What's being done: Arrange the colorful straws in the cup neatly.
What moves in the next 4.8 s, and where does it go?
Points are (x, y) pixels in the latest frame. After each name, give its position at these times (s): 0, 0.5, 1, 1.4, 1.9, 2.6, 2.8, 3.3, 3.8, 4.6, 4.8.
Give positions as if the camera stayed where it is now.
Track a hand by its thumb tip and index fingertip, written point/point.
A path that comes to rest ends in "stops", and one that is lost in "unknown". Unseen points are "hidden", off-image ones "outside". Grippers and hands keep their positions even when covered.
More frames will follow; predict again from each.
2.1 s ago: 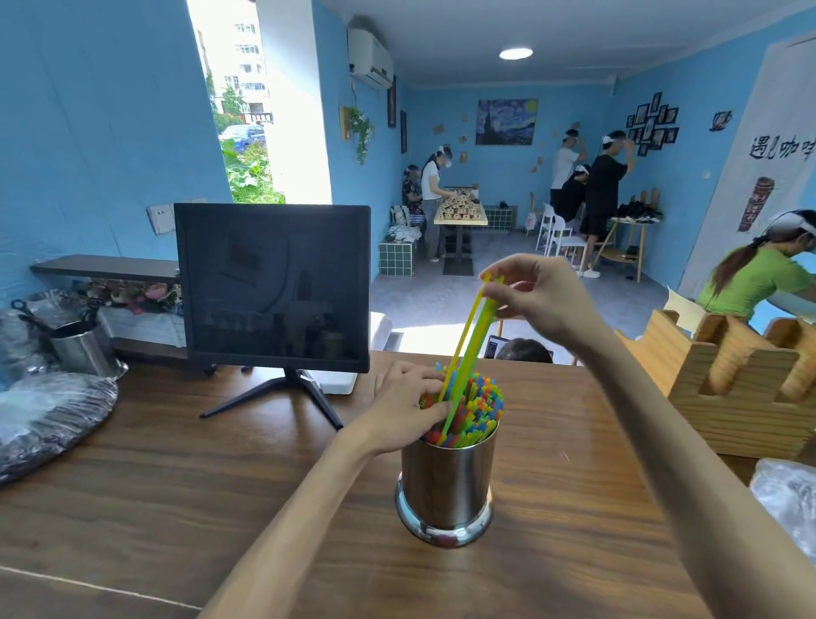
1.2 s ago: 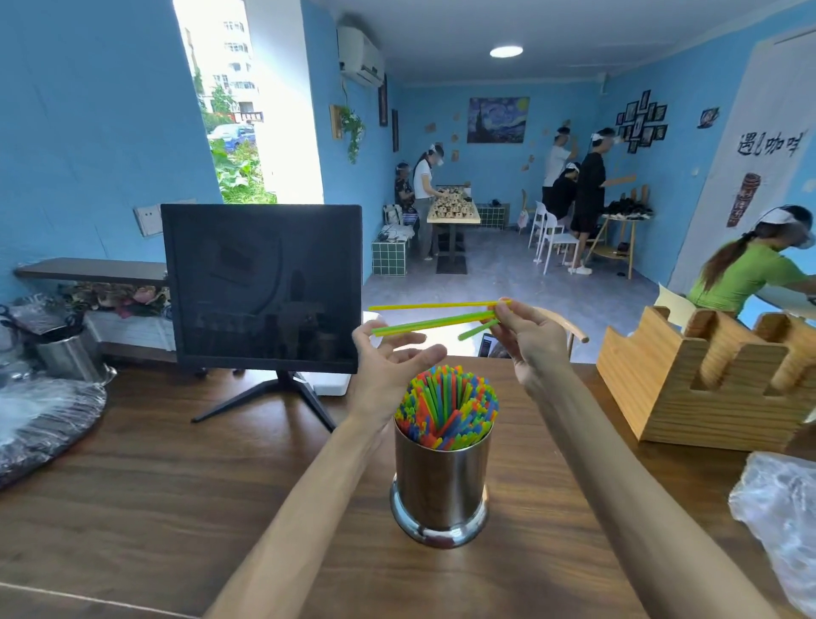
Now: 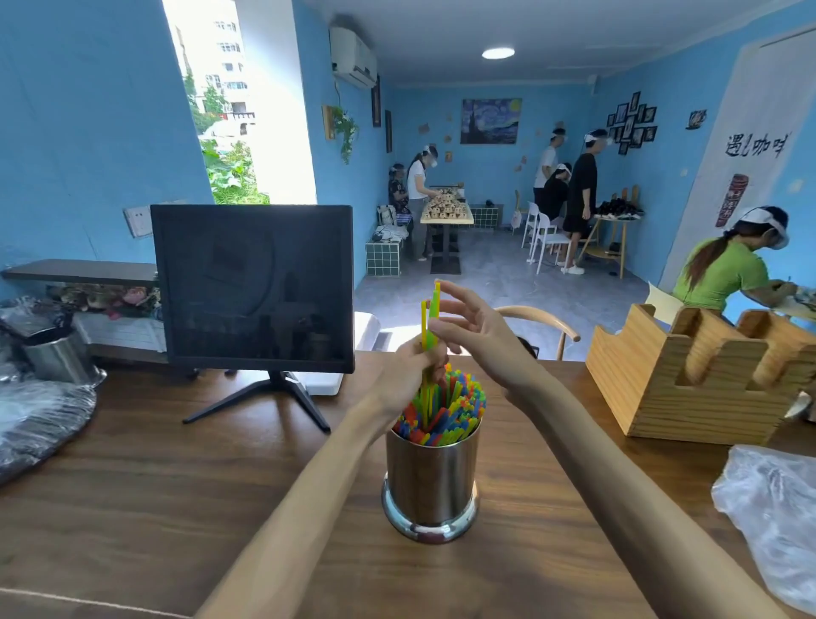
blue straw: hidden hidden hidden hidden (422, 350) (403, 345) (384, 354) hidden hidden hidden hidden
pair of orange and green straws: hidden hidden hidden hidden hidden hidden hidden hidden hidden (435, 320) (381, 331)
left hand: (438, 347)/(451, 354) (441, 395)/(433, 352) (417, 361)/(406, 342) (464, 436)/(458, 423) (409, 293)/(404, 281) (371, 300)/(365, 295) (352, 287)/(348, 280) (428, 383)/(430, 378) (425, 380)/(436, 369) (378, 329)/(381, 332) (348, 296)/(360, 299)
right hand: (428, 322)/(434, 280) (419, 364)/(411, 333) (418, 368)/(406, 350) (460, 343)/(439, 352) (440, 370)/(419, 371) (439, 393)/(435, 385) (450, 400)/(453, 393) (431, 449)/(437, 418) (428, 420)/(429, 404) (497, 305)/(493, 292) (445, 385)/(444, 374)

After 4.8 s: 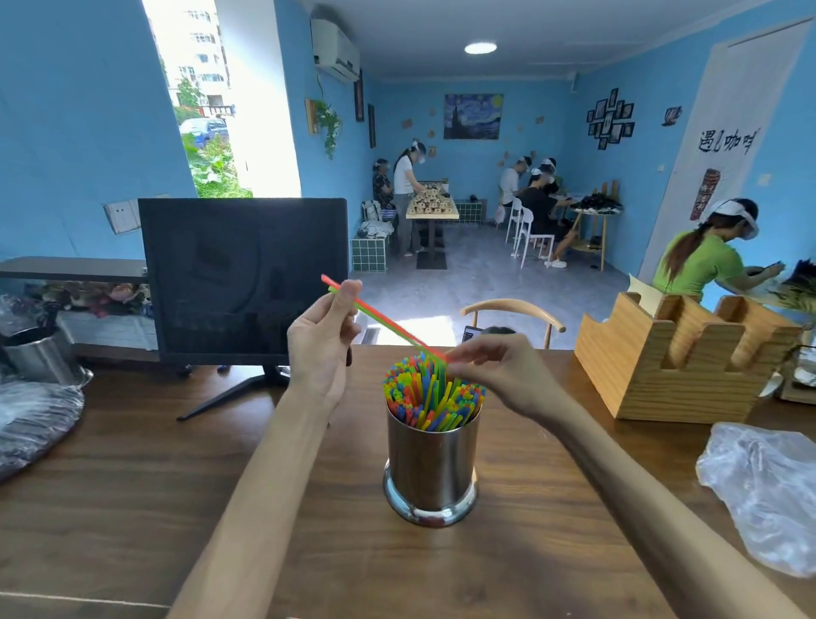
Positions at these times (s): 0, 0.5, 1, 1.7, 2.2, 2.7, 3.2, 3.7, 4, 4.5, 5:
pair of orange and green straws: (385, 320) (413, 371) hidden hidden hidden hidden hidden hidden hidden hidden hidden
orange straw: hidden hidden hidden (443, 313) (451, 364) hidden hidden hidden hidden hidden hidden
pair of orange and yellow straws: hidden hidden hidden hidden hidden hidden hidden hidden hidden (454, 353) (454, 284)
left hand: (353, 285)/(363, 289) (425, 330)/(419, 307) (428, 371)/(433, 356) (391, 301)/(383, 294) (463, 409)/(454, 389) (460, 375)/(465, 359) (399, 338)/(394, 332) (401, 357)/(405, 351) (405, 360)/(415, 353) (410, 358)/(415, 348) (437, 319)/(450, 331)
right hand: (448, 372)/(446, 361) (442, 432)/(441, 414) (439, 412)/(438, 404) (499, 317)/(494, 322) (453, 347)/(459, 320) (473, 358)/(447, 366) (501, 328)/(493, 325) (454, 369)/(451, 368) (455, 338)/(454, 342) (445, 315)/(448, 329) (473, 221)/(467, 228)

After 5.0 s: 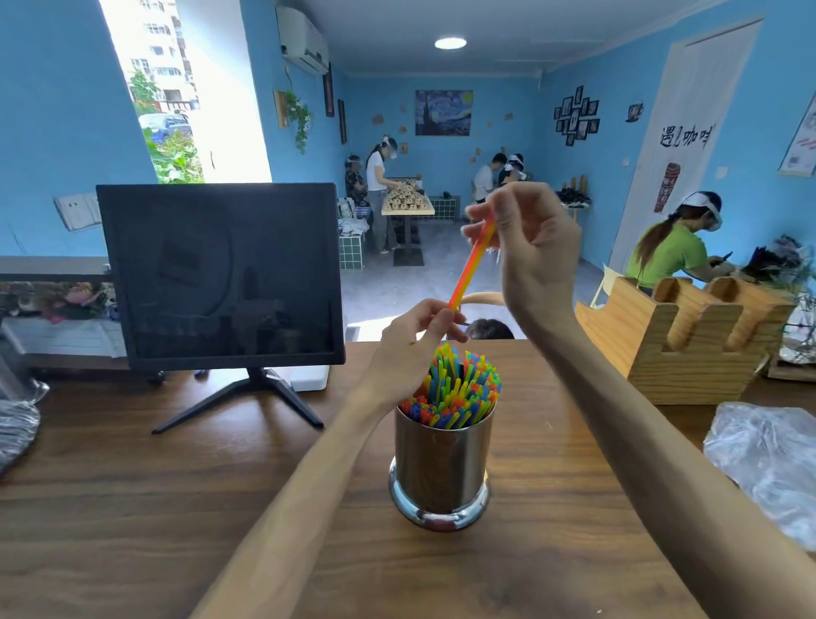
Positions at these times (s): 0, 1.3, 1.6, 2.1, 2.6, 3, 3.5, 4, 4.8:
yellow straw: hidden (479, 331) (483, 295) (409, 309) hidden hidden hidden hidden hidden
blue straw: hidden hidden hidden hidden hidden hidden (463, 283) (394, 322) hidden
left hand: (450, 307)/(464, 320) (444, 337)/(447, 347) (457, 326)/(472, 334) (406, 281)/(405, 269) (437, 346)/(436, 353) (405, 326)/(413, 335) (432, 321)/(444, 340) (346, 256)/(355, 270) (456, 351)/(456, 353)
right hand: (495, 195)/(488, 202) (475, 279)/(480, 273) (507, 236)/(514, 232) (439, 373)/(447, 370) (425, 342)/(427, 351) (426, 336)/(438, 349) (493, 207)/(488, 219) (447, 377)/(450, 370) (445, 346)/(444, 349)

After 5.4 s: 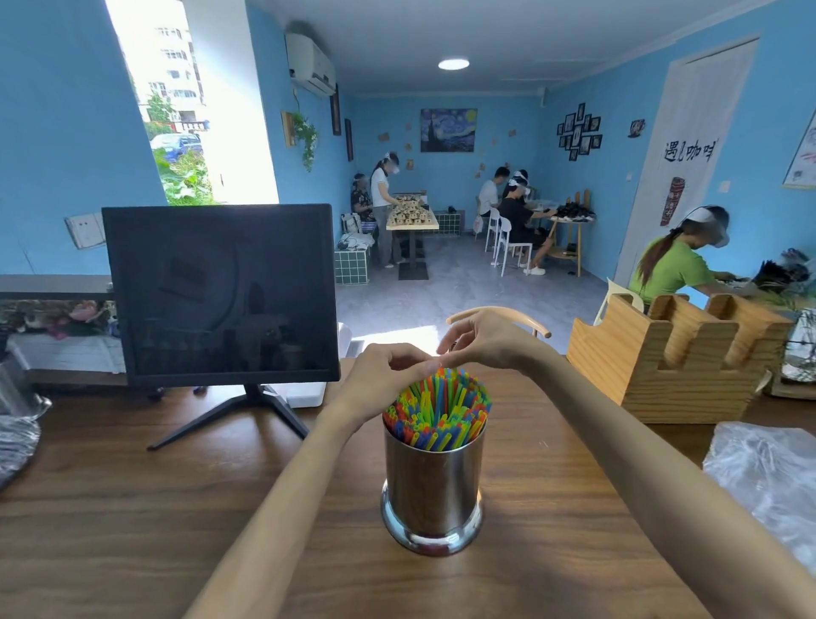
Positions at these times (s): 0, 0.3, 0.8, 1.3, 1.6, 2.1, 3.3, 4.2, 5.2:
green straw: hidden (457, 350) (437, 298) (413, 343) (401, 337) hidden hidden hidden hidden
left hand: (437, 359)/(442, 359) (425, 338)/(432, 336) (387, 316)/(387, 312) (391, 294)/(372, 270) (393, 288)/(377, 259) (415, 362)/(414, 370) (380, 313)/(392, 318) (434, 363)/(435, 360) (377, 324)/(356, 321)
right hand: (434, 365)/(443, 360) (446, 312)/(447, 303) (485, 272)/(489, 272) (446, 365)/(445, 366) (445, 359)/(441, 367) (444, 358)/(441, 369) (502, 269)/(481, 271) (434, 366)/(435, 354) (475, 317)/(465, 312)

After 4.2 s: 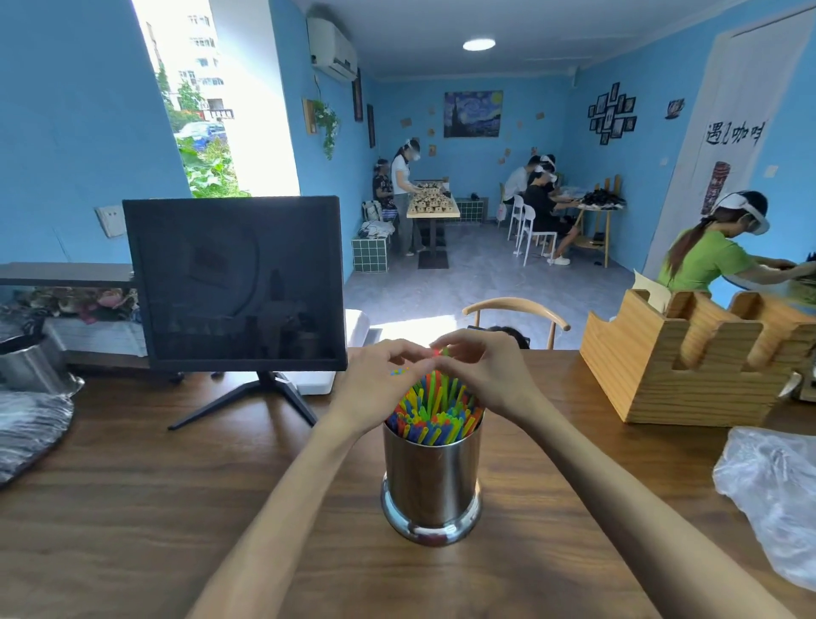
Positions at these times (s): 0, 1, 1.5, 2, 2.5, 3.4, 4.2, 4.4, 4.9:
orange straw: hidden (434, 314) (463, 342) hidden hidden hidden hidden hidden hidden
left hand: (432, 358)/(433, 354) (375, 318)/(354, 315) (420, 370)/(427, 366) (456, 425)/(450, 398) (438, 414)/(448, 387) (437, 394)/(416, 371) (396, 428)/(394, 383) (402, 428)/(400, 390) (436, 436)/(428, 407)
right hand: (431, 361)/(433, 349) (471, 313)/(463, 308) (470, 310)/(496, 275) (444, 377)/(438, 375) (452, 423)/(446, 396) (432, 425)/(455, 361) (448, 405)/(467, 361) (458, 446)/(495, 398) (462, 456)/(481, 413)

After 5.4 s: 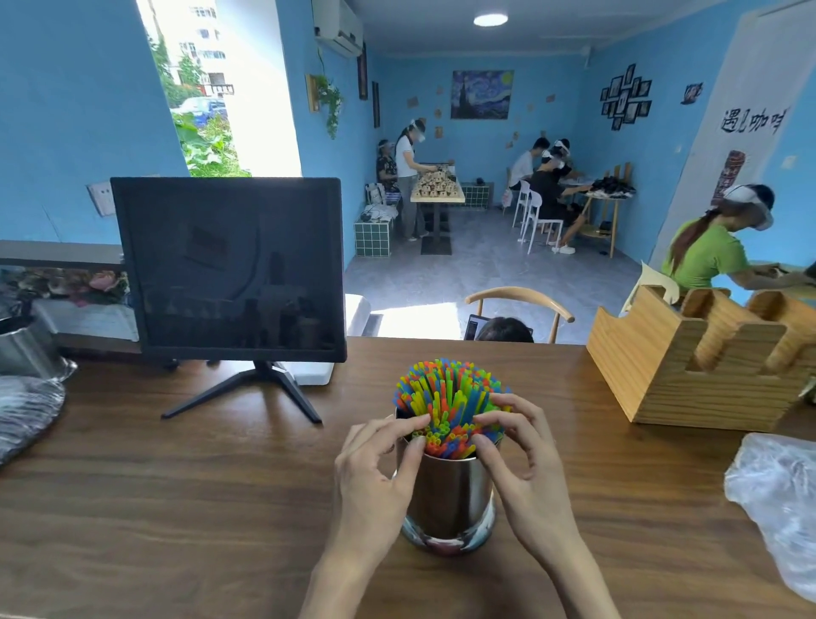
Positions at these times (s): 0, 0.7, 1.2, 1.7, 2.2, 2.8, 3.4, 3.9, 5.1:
pair of blue and yellow straws: hidden hidden hidden hidden hidden (410, 350) (494, 351) (452, 338) hidden
left hand: (420, 441)/(431, 417) (423, 444)/(422, 428) (420, 438)/(433, 417) (433, 463)/(437, 441) (434, 409)/(438, 398) (349, 306)/(340, 290) (426, 405)/(423, 385) (348, 355)/(348, 338) (405, 339)/(411, 342)
right hand: (476, 439)/(475, 424) (479, 444)/(476, 427) (478, 443)/(477, 424) (481, 444)/(479, 424) (473, 439)/(471, 420) (474, 398)/(468, 386) (549, 311)/(540, 302) (517, 306)/(527, 291) (439, 393)/(439, 386)

